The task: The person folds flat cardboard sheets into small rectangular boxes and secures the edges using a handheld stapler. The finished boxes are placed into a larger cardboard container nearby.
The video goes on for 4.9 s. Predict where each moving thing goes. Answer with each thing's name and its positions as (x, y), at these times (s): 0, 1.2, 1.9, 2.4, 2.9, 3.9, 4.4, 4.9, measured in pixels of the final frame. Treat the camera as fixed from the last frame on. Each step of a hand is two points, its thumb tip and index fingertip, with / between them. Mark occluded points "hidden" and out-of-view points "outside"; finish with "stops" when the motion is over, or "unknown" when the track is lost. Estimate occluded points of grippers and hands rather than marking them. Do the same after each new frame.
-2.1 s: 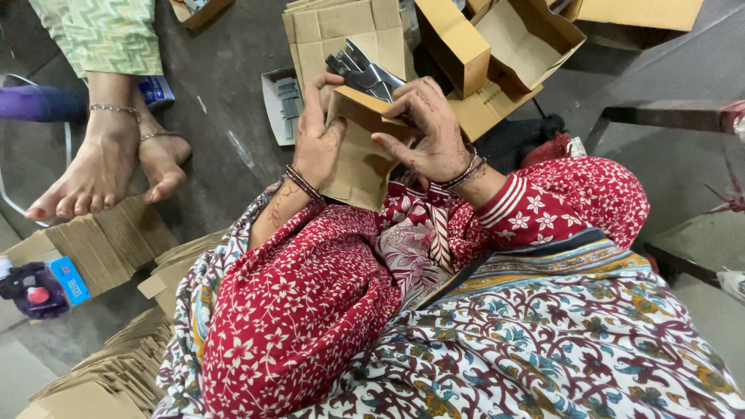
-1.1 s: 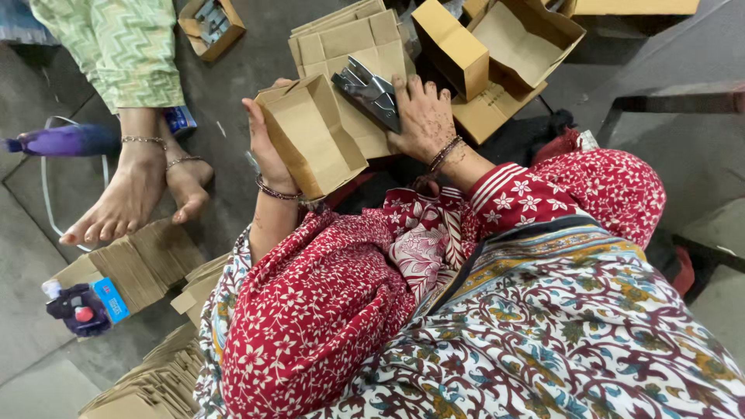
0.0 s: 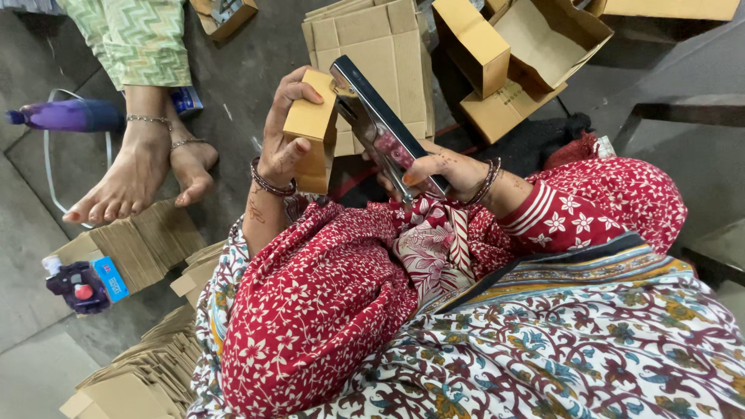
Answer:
yellow-brown cardboard box: (311, 128) (311, 138) (442, 14) hidden hidden hidden hidden hidden
black and chrome stapler: (387, 128) (363, 166) (401, 96) (419, 70) (415, 68) (403, 62) (387, 64) (370, 65)
tan creased cardboard box blank: (378, 68) (378, 68) (378, 68) (356, 88) (367, 89) (252, 72) (384, 122) (404, 149)
left hand: (305, 143)/(316, 97) (313, 154)/(325, 115) (351, 88)/(323, 37) (374, 118)/(346, 64) (373, 110)/(357, 67) (258, 91)/(250, 60) (347, 117)/(347, 79) (365, 96)/(382, 77)
right hand: (411, 174)/(377, 158) (377, 219)/(380, 217) (399, 156)/(398, 131) (402, 123)/(412, 81) (401, 123)/(410, 91) (405, 113)/(425, 42) (444, 60)/(447, 13) (427, 109)/(413, 83)

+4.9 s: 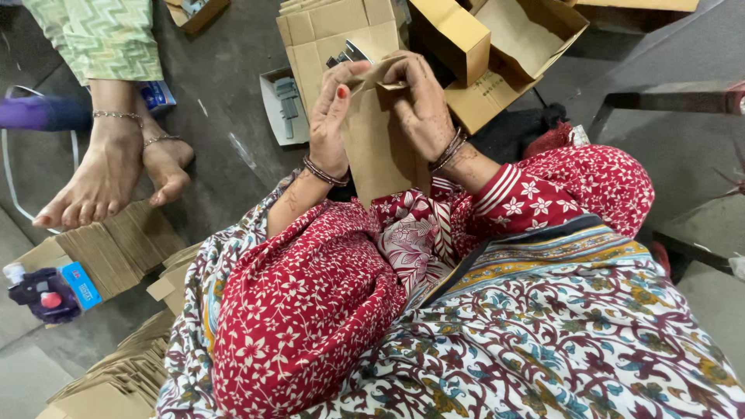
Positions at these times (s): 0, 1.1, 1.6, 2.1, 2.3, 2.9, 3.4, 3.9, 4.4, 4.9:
black and chrome stapler: (348, 56) (379, 77) (363, 83) (363, 112) (364, 110) (356, 130) (343, 158) (342, 101) (346, 57) (346, 57)
tan creased cardboard box blank: (384, 134) (350, 134) (271, 114) (278, 116) (283, 118) (294, 122) (290, 126) (247, 91) (342, 66) (371, 120)
left hand: (344, 87)/(361, 67) (295, 89)/(335, 67) (233, 110)/(248, 58) (281, 139)/(284, 82) (290, 145)/(293, 88) (313, 151)/(308, 98) (303, 150)/(305, 104) (270, 123)/(233, 49) (311, 147)/(233, 37) (351, 121)/(345, 62)
right hand: (407, 100)/(392, 74) (382, 85)/(389, 50) (376, 109)/(373, 84) (396, 154)/(363, 150) (398, 156)/(363, 145) (373, 178)/(369, 177) (367, 208)/(365, 205) (368, 153)/(370, 99) (424, 42)/(398, 55) (413, 84)/(395, 81)

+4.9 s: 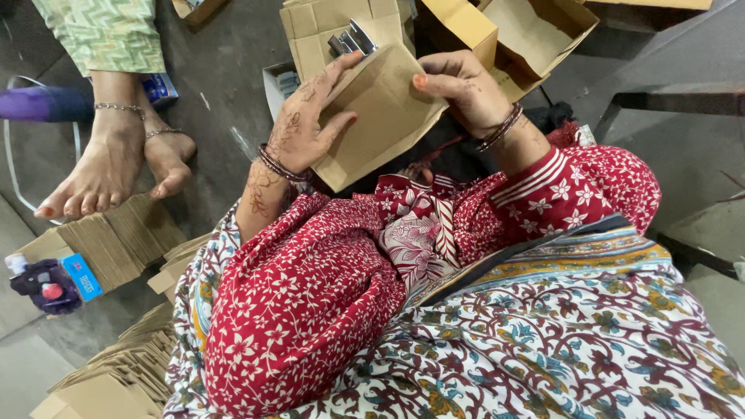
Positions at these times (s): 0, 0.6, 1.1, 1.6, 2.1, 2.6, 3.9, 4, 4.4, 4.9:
black and chrome stapler: (353, 42) (353, 42) (353, 42) (353, 42) (353, 42) (365, 68) (355, 112) (354, 114) (355, 130) (348, 152)
tan creased cardboard box blank: (375, 116) (381, 114) (375, 121) (377, 143) (385, 152) (326, 121) (294, 113) (297, 115) (298, 120) (297, 125)
left hand: (354, 117)/(350, 56) (356, 110)/(360, 73) (356, 113)/(339, 70) (362, 121)/(354, 76) (338, 102)/(404, 107) (288, 100)/(310, 67) (294, 137)/(294, 86) (304, 144)/(303, 90) (304, 156)/(306, 101) (300, 146)/(308, 100)
right hand: (418, 81)/(400, 77) (436, 54)/(402, 42) (384, 100)/(398, 38) (380, 117)/(380, 93) (382, 100)/(394, 94) (388, 115)/(395, 43) (400, 155)/(363, 142) (399, 160)/(360, 146) (392, 183)/(357, 164) (382, 212)/(345, 187)

